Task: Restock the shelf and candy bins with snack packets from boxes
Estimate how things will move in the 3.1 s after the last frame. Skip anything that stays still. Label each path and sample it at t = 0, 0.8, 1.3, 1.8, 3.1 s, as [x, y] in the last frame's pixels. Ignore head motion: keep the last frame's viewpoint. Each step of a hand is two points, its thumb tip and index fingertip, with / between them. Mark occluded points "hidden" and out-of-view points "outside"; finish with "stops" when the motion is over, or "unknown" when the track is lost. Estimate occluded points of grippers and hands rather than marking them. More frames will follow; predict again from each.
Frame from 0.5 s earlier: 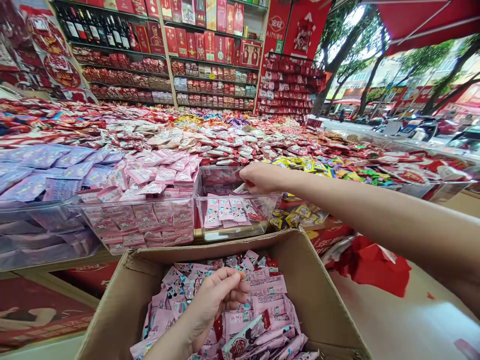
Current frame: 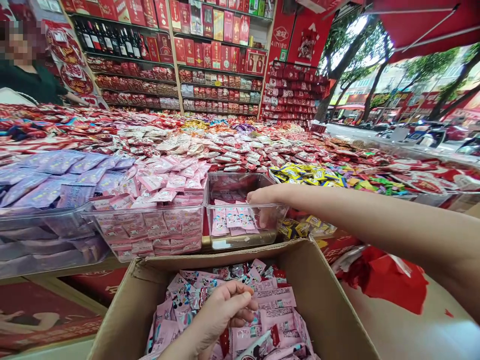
pink cartoon snack packet: hidden hidden [244, 308] [255, 286] [251, 276]
left hand: [253, 290]/[251, 294] [234, 338]/[240, 312] [236, 294]/[242, 295] [236, 270]/[233, 264] [259, 289]/[250, 263]
right hand: [265, 224]/[258, 214] [259, 281]/[247, 282] [259, 310]/[252, 297] [260, 277]/[261, 274] [278, 252]/[272, 237]

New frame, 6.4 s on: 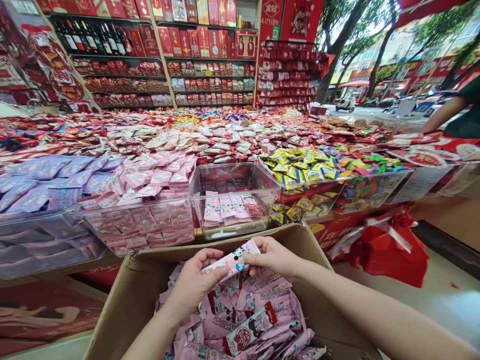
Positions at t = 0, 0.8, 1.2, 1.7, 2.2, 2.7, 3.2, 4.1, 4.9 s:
pink cartoon snack packet: [233, 261] [227, 262] [235, 168] [215, 196] [216, 202] hidden hidden hidden hidden
pink cartoon snack packet: hidden hidden hidden hidden hidden hidden [230, 277] [237, 268] [229, 179]
left hand: [230, 267]/[223, 257] [210, 248]/[206, 240] [207, 248]/[214, 250] [220, 264]/[222, 265] [221, 282]/[224, 283] [202, 337]/[215, 321] [224, 264]/[222, 273] [227, 264]/[218, 245] [230, 279]/[234, 279]
right hand: [243, 256]/[243, 258] [252, 277]/[235, 263] [243, 175]/[240, 174] [218, 199]/[218, 198] [222, 209]/[223, 203] [235, 258]/[233, 258] [243, 280]/[249, 284] [257, 282]/[250, 258] [233, 175]/[237, 178]

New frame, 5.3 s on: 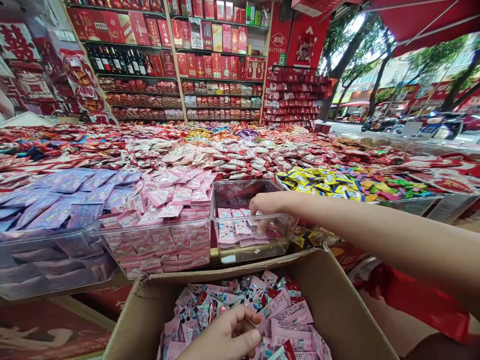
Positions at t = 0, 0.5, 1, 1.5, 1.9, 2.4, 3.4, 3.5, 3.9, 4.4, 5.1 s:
red and white snack packet: [282, 353] [282, 353] [267, 346] [264, 295] [258, 292] [256, 291] [264, 198] [262, 199] [274, 221] stops
pink cartoon snack packet: hidden hidden hidden hidden hidden hidden hidden hidden hidden outside [251, 314]
right hand: [261, 231]/[255, 219] [250, 206]/[245, 202] [275, 315]/[268, 319] [272, 292]/[269, 290] [270, 290]/[264, 288] [271, 296]/[263, 279] [269, 190]/[269, 195] [264, 194]/[263, 198] [260, 230]/[270, 223] [260, 194]/[255, 195] [261, 330]/[265, 331]

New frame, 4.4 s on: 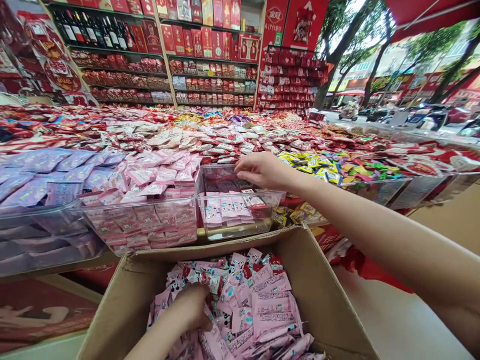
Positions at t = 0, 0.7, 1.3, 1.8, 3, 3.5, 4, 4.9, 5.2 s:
pink cartoon snack packet: [212, 335] [230, 283] [238, 281] [246, 278] [211, 191] [210, 199] [210, 199] hidden hidden
left hand: [205, 331]/[210, 304] [220, 261]/[219, 262] [237, 282]/[232, 261] [242, 281]/[243, 264] unknown
right hand: [241, 176]/[237, 177] [239, 295]/[243, 296] [259, 269]/[248, 248] [259, 250]/[258, 242] [214, 193]/[210, 189] [217, 205]/[206, 202] [221, 176]/[215, 179] [245, 281]/[246, 270] [251, 269]/[245, 267]

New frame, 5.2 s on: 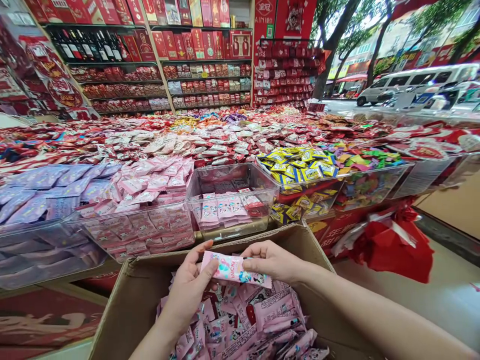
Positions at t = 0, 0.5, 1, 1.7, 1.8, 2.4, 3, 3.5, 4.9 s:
pink cartoon snack packet: [236, 270] [230, 277] [218, 278] [215, 194] [213, 196] [214, 198] hidden hidden hidden
left hand: [222, 260]/[213, 242] [219, 259]/[210, 244] [199, 251]/[204, 245] [202, 257]/[206, 255] [201, 258]/[206, 255] [202, 258]/[206, 255] [214, 288]/[221, 288] [208, 331]/[214, 325] [227, 268]/[223, 259]
right hand: [243, 270]/[240, 268] [237, 281]/[238, 279] [250, 295]/[226, 289] [221, 193]/[219, 196] [222, 203]/[217, 202] [219, 213]/[205, 199] [207, 200]/[205, 192] [212, 188]/[208, 189] [259, 289]/[249, 254]

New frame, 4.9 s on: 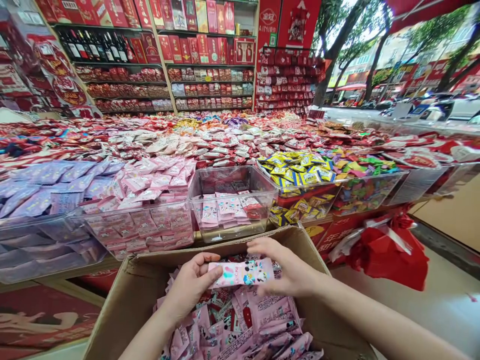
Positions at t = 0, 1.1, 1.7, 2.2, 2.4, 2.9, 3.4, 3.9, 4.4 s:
pink cartoon snack packet: [240, 273] [233, 198] [224, 208] hidden hidden hidden hidden hidden hidden
red and white snack packet: hidden hidden hidden hidden hidden [236, 282] [238, 266] [247, 263] [234, 173]
left hand: [226, 266]/[222, 259] [227, 290]/[228, 292] [201, 336]/[206, 317] [222, 287]/[222, 276] [224, 293]/[229, 284] [225, 291]/[230, 285] [225, 258]/[221, 252] [218, 264]/[224, 265] [219, 292]/[223, 284]
right hand: [257, 288]/[248, 254] [234, 205]/[236, 199] [225, 191]/[220, 183] [258, 258]/[250, 256] [250, 276]/[247, 278] [251, 288]/[243, 273] [251, 263]/[248, 262] [276, 273]/[257, 265] [240, 168]/[244, 170]

